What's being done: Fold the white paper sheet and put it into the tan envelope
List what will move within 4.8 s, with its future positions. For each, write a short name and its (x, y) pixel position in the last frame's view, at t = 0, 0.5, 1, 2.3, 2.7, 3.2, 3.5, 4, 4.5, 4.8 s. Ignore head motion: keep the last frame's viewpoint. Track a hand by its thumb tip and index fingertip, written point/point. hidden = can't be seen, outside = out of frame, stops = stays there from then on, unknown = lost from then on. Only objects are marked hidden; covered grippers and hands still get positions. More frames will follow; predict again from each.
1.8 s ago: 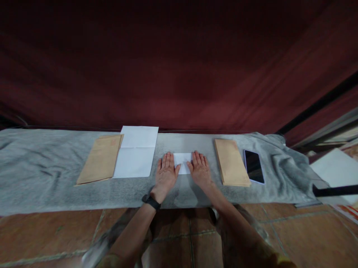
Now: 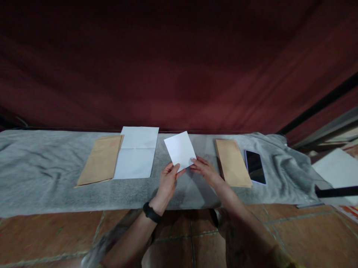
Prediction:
folded white paper sheet: (181, 151) (186, 166) (185, 168) (190, 167) stops
left hand: (181, 165)/(181, 162) (173, 168)/(170, 159) (170, 172)/(173, 163) (177, 177)/(171, 164) (178, 174)/(172, 163) (205, 173)/(202, 163) (201, 169)/(198, 159) (190, 168)/(189, 158) (181, 169)/(175, 158) (184, 171)/(180, 160)
right hand: (194, 160)/(191, 159) (200, 161)/(196, 157) (198, 160)/(197, 153) (191, 181)/(196, 167) (192, 181)/(197, 167) (196, 183)/(195, 169) (197, 182)/(197, 169) (198, 173)/(197, 164) (197, 169)/(197, 159) (198, 172)/(198, 161)

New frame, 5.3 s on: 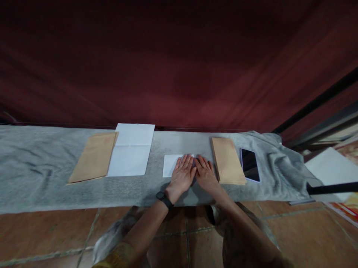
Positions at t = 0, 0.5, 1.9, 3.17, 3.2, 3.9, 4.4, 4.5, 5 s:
left hand: (195, 168)/(194, 159) (191, 166)/(191, 157) (197, 186)/(196, 172) (193, 170)/(195, 158) (192, 171)/(194, 158) (187, 170)/(183, 158) (179, 169)/(174, 157) (176, 168)/(171, 157) (172, 166)/(166, 156)

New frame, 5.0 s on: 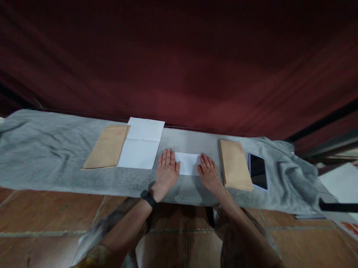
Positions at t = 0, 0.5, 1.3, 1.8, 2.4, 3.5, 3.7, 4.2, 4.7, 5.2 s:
left hand: (179, 163)/(174, 153) (191, 169)/(193, 157) (184, 165)/(178, 154) (183, 165)/(177, 153) (202, 170)/(202, 160) (197, 188)/(199, 173) (192, 186)/(193, 170) (182, 177)/(177, 162) (191, 171)/(189, 159) (196, 167)/(198, 158)
right hand: (200, 167)/(200, 157) (194, 168)/(195, 158) (194, 175)/(197, 162) (192, 184)/(196, 169) (193, 187)/(193, 175) (200, 175)/(196, 166) (197, 173)/(195, 163) (196, 167)/(199, 157) (197, 167)/(200, 157) (200, 170)/(198, 160)

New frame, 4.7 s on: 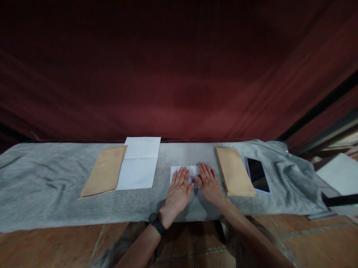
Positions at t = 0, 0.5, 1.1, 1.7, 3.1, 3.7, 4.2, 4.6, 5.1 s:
left hand: (191, 184)/(188, 172) (197, 178)/(198, 169) (186, 176)/(181, 165) (179, 178)/(174, 168) (188, 181)/(187, 169) (186, 179)/(183, 166) (180, 181)/(175, 168) (177, 181)/(172, 170) (172, 174)/(173, 166)
right hand: (198, 178)/(199, 167) (201, 181)/(198, 171) (200, 181)/(199, 170) (196, 182)/(195, 172) (194, 183)/(195, 171) (193, 179)/(194, 170) (189, 182)/(192, 169) (192, 183)/(195, 170) (192, 181)/(194, 169)

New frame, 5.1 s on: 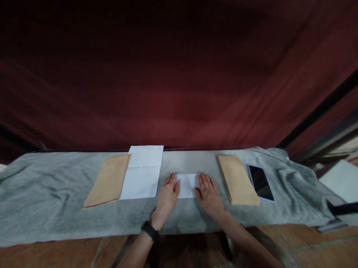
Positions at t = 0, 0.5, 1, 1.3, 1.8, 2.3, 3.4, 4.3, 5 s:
folded white paper sheet: (186, 185) (187, 185) (188, 186) (189, 185) (195, 171) (188, 186) (184, 190) stops
left hand: (176, 183)/(176, 175) (178, 177)/(179, 176) (179, 178)/(178, 178) (182, 177)/(180, 176) (186, 178)/(182, 169) unknown
right hand: (195, 190)/(197, 177) (184, 202)/(185, 187) (184, 202)/(184, 188) (184, 203)/(185, 186) (206, 173)/(201, 171) (202, 188)/(200, 179) (186, 192)/(188, 180) (197, 192)/(198, 177) (190, 192)/(192, 179)

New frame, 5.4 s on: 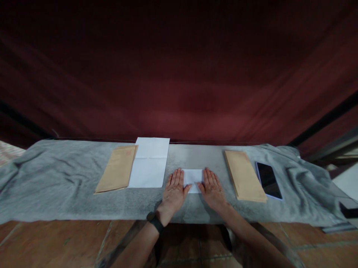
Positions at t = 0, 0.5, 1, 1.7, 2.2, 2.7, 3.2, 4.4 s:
tan envelope: (117, 169) (117, 169) (117, 169) (148, 168) (173, 168) (185, 168) (192, 185) (163, 180)
left hand: (189, 186)/(182, 172) (187, 186)/(181, 173) (139, 168)/(127, 161) unknown
right hand: (200, 184)/(204, 172) (201, 184)/(205, 171) (201, 184)/(205, 172) (201, 185)/(204, 172) (196, 176)/(191, 172) (203, 176)/(203, 177) (207, 182)/(202, 181) (203, 181)/(209, 176)

